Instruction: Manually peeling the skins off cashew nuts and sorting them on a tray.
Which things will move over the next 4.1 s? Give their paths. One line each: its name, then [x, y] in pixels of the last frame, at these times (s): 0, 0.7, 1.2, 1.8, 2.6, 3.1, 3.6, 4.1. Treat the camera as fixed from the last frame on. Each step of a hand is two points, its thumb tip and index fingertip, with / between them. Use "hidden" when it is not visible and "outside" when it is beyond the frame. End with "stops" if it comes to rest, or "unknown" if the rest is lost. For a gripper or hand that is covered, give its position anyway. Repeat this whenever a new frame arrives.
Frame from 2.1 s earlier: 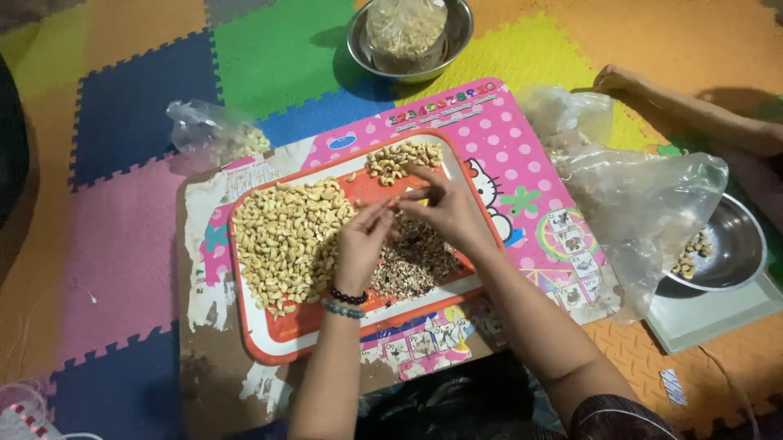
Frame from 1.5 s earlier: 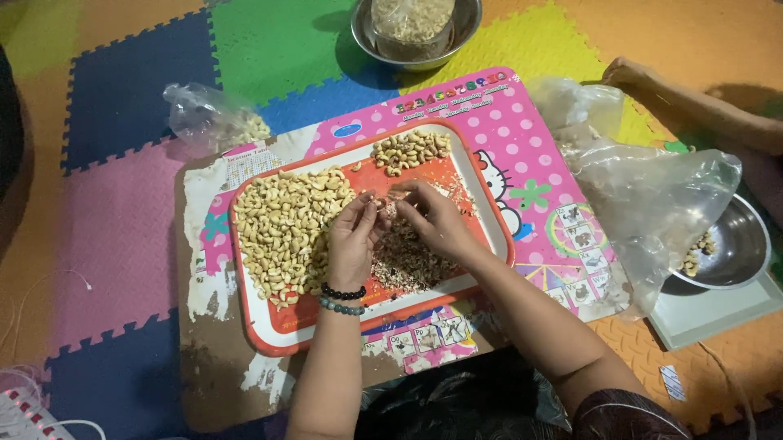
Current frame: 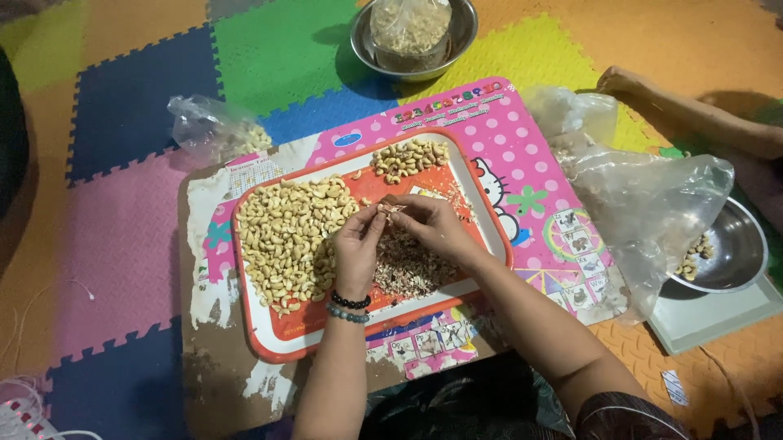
left hand: [383, 214]/[380, 207] [380, 214]/[379, 205] [377, 212]/[374, 198] [376, 215]/[371, 203] [380, 216]/[382, 210] [374, 215]/[371, 200] [374, 212]/[382, 208] [346, 209]/[348, 206]
right hand: [392, 215]/[386, 198] [390, 217]/[383, 202] [384, 222]/[385, 200] [388, 218]/[381, 197] [393, 219]/[384, 207] [391, 213]/[386, 191] [393, 210]/[385, 198] [398, 206]/[395, 181]

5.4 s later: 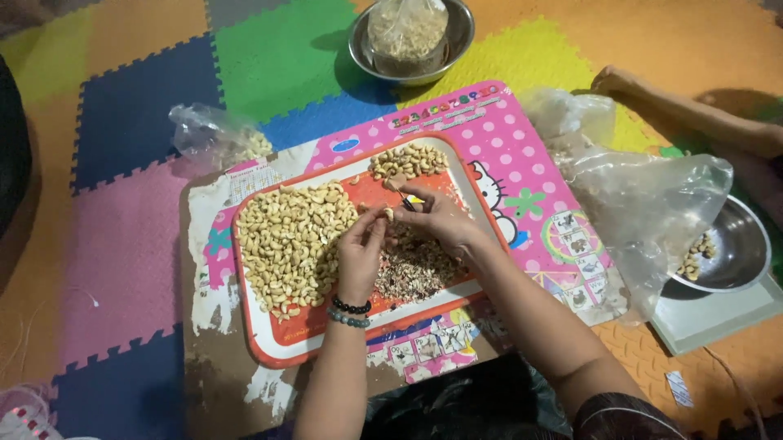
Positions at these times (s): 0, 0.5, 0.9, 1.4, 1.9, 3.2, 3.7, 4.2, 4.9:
cashew nut: [388, 214] [372, 214] [378, 216] [375, 215] [375, 216] hidden hidden hidden hidden
cashew nut: hidden hidden hidden hidden hidden [395, 209] [375, 213] stops
left hand: [381, 220]/[383, 207] [368, 216]/[367, 214] [374, 222]/[370, 209] [370, 219]/[370, 207] [370, 218]/[370, 213] [387, 222]/[384, 206] [374, 220]/[374, 207] stops
right hand: [392, 215]/[403, 190] [389, 217]/[379, 192] [388, 217]/[378, 205] [389, 219]/[381, 204] [390, 226]/[382, 220] [397, 214]/[403, 174] [398, 202]/[388, 195] [387, 222]/[379, 207] [385, 222]/[378, 212]

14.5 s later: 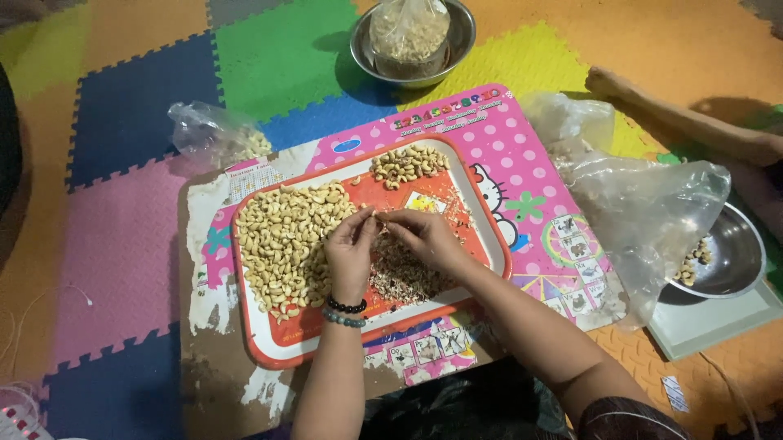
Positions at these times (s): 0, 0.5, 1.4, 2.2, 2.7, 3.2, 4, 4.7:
left hand: [374, 219]/[373, 209] [370, 217]/[373, 210] [371, 219]/[374, 216] [378, 222]/[378, 215] [373, 218]/[373, 210] [373, 217]/[374, 211] [371, 217]/[369, 206] [352, 218]/[352, 207]
right hand: [388, 226]/[381, 214] [392, 225]/[384, 205] [392, 227]/[384, 209] [396, 219]/[388, 209] [389, 225]/[382, 209] [391, 224]/[384, 210] [389, 224]/[381, 207] [413, 196]/[406, 179]

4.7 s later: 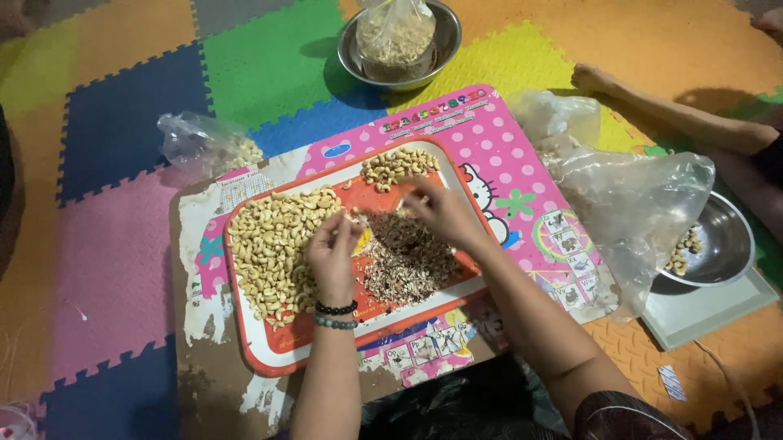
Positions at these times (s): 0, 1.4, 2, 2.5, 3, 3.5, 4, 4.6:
left hand: [345, 222]/[344, 211] [369, 222]/[364, 207] [377, 221]/[369, 209] [379, 221]/[369, 209] [378, 222]/[372, 214] [373, 222]/[369, 212] [377, 220]/[368, 211] [370, 219]/[370, 210]
right hand: [405, 199]/[398, 181] [394, 203]/[385, 181] [389, 218]/[378, 205] [389, 223]/[380, 210] [391, 224]/[378, 209] [385, 218]/[378, 204] [389, 217]/[379, 208] [388, 216]/[378, 201]

